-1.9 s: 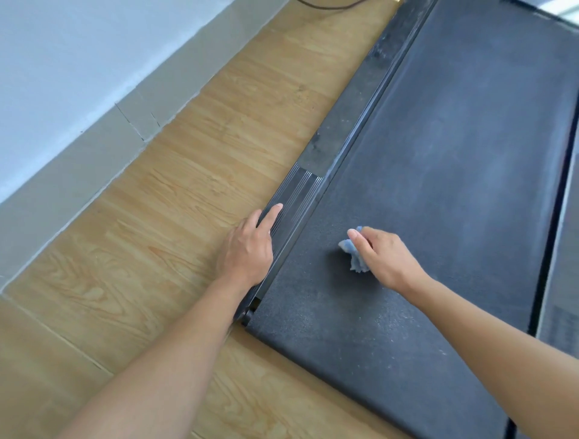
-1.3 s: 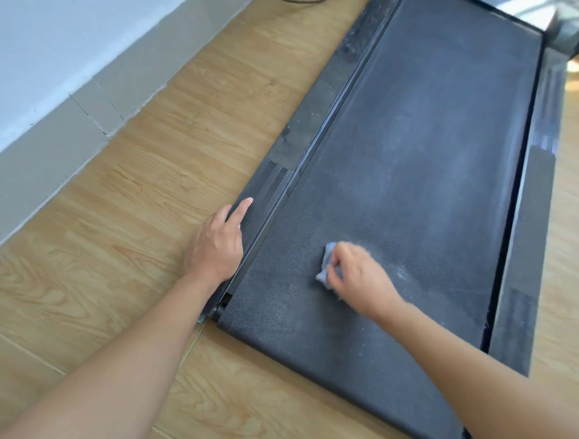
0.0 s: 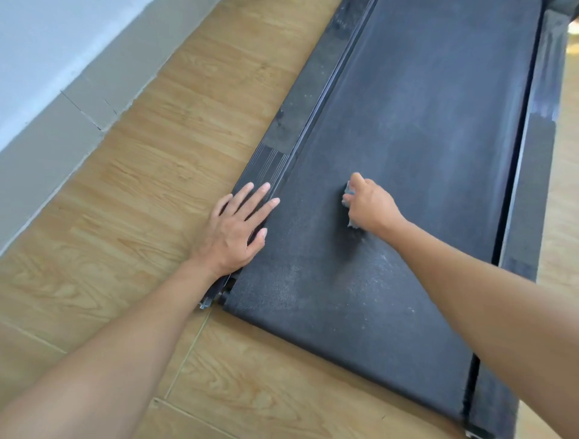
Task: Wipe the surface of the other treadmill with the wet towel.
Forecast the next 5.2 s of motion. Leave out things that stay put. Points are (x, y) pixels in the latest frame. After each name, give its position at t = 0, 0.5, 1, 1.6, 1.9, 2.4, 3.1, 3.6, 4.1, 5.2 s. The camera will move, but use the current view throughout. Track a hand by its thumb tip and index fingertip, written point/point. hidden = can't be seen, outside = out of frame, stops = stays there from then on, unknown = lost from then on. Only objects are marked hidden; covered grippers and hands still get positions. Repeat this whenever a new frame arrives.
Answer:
small blue towel: (350, 204) (355, 213) (352, 240) (373, 209) (367, 322) (375, 271) (384, 318) (402, 304) (422, 280) (467, 276)
left hand: (262, 228)/(272, 199) (281, 240)/(280, 205) (283, 241)/(284, 206) (284, 243)/(283, 208) stops
right hand: (351, 203)/(352, 201) (355, 213)/(360, 213) (359, 248)/(365, 243) (377, 212)/(380, 209) (346, 326)/(351, 327) (377, 281)/(380, 280) (380, 329)/(383, 329) (397, 313)/(400, 314) (420, 289)/(422, 291) (462, 286)/(464, 282)

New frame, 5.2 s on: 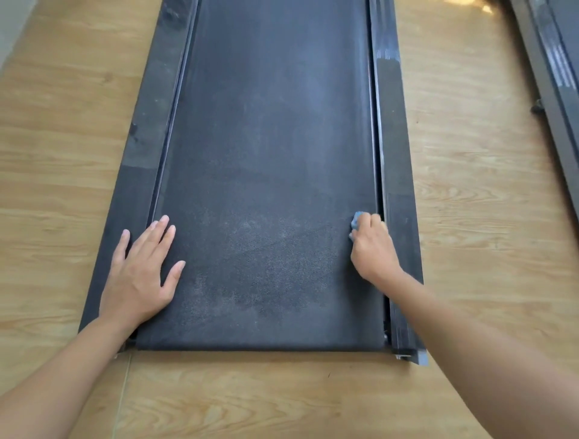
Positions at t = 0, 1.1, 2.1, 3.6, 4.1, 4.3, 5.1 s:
small blue towel: (359, 223) (291, 233) (351, 202) (208, 245) (282, 248) (158, 260) (275, 270)
left hand: (178, 261)/(168, 226) (175, 256)/(160, 222) (172, 257)/(158, 225) (142, 249)/(114, 225) (126, 240)/(116, 222) (107, 247)/(112, 227) (149, 259)/(166, 235)
right hand: (358, 233)/(359, 228) (295, 225)/(299, 216) (356, 197)/(359, 195) (227, 251)/(214, 237) (288, 250)/(290, 246) (172, 265)/(169, 257) (280, 269)/(280, 266)

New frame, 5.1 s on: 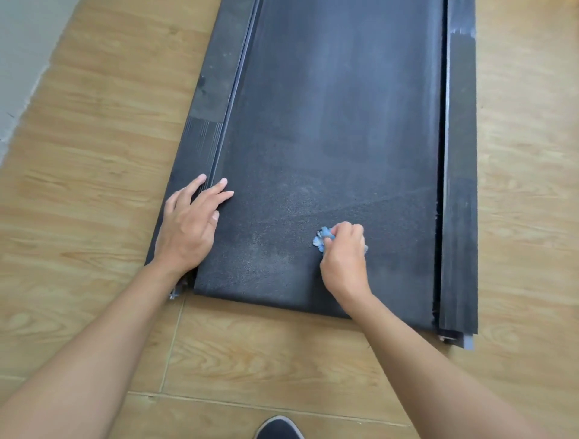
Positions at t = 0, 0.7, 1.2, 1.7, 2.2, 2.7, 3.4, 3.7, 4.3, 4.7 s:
small blue towel: (327, 239) (406, 269) (239, 234) (206, 272) (242, 249) (262, 243) (274, 295) (296, 280) (321, 300) (336, 301)
left hand: (209, 212)/(226, 191) (203, 205)/(217, 186) (199, 205)/(209, 183) (196, 204)/(206, 182) (226, 224)/(218, 183) (225, 222)/(231, 194) stops
right hand: (332, 238)/(332, 236) (410, 269)/(413, 266) (246, 231)/(243, 231) (222, 265)/(216, 265) (253, 242)/(251, 245) (276, 237)/(274, 242) (285, 293)/(287, 299) (307, 276)/(308, 278) (333, 299)/(335, 305) (341, 304)/(345, 306)

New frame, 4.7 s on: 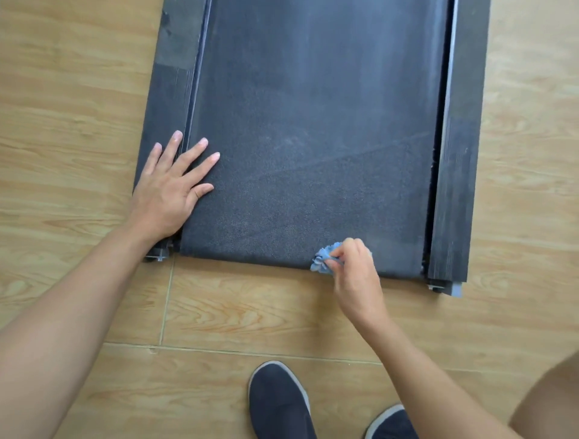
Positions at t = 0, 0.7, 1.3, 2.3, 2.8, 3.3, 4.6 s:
small blue towel: (327, 258) (367, 258) (380, 261) (393, 156) (417, 101) (392, 123) (384, 135)
left hand: (207, 180)/(210, 150) (207, 183)/(214, 154) (207, 185)/(214, 157) (194, 200)/(166, 168) (193, 205)/(170, 168) (194, 208)/(172, 167) (190, 202)/(169, 165)
right hand: (332, 261)/(336, 263) (375, 256)/(375, 256) (390, 259)/(393, 260) (395, 152)/(407, 152) (408, 103)/(429, 95) (386, 135)/(412, 109) (344, 153)/(382, 132)

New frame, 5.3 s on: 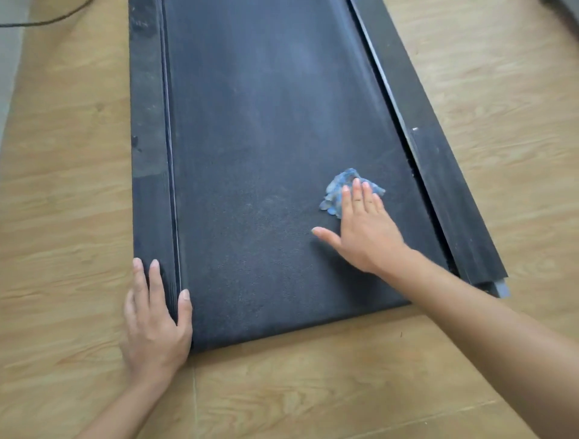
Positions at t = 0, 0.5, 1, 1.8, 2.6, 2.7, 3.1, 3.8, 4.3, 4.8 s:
small blue towel: (348, 192) (270, 201) (301, 217) (189, 242) (363, 224) (294, 248) (226, 268) (306, 248) (292, 261) (368, 264)
left hand: (187, 293)/(160, 266) (183, 294)/(159, 267) (166, 283)/(139, 261) (178, 282)/(139, 266) (199, 225)/(198, 195) (197, 227)/(198, 197) (177, 221)/(186, 194) (187, 222)/(196, 199) (188, 220)/(194, 200) (198, 222)/(196, 197)
right hand: (318, 225)/(353, 184) (263, 233)/(266, 200) (282, 258)/(305, 208) (181, 281)/(182, 243) (345, 264)/(357, 224) (287, 293)/(291, 249) (221, 305)/(227, 261) (294, 287)/(302, 247) (265, 313)/(292, 254) (343, 329)/(362, 264)

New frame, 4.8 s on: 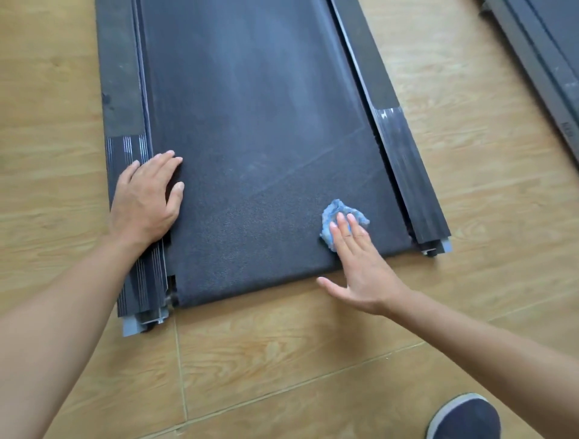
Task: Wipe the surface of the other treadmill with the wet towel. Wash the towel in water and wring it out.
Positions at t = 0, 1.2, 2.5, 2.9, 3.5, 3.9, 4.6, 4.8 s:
small blue towel: (341, 223) (394, 232) (332, 210) (290, 195) outside hidden hidden hidden
left hand: (178, 183)/(175, 158) (180, 182)/(178, 159) (204, 187)/(208, 165) (215, 210)/(222, 189) outside unknown
right hand: (319, 279)/(336, 224) (367, 283)/(387, 234) (323, 230)/(325, 214) (295, 207)/(293, 190) outside unknown

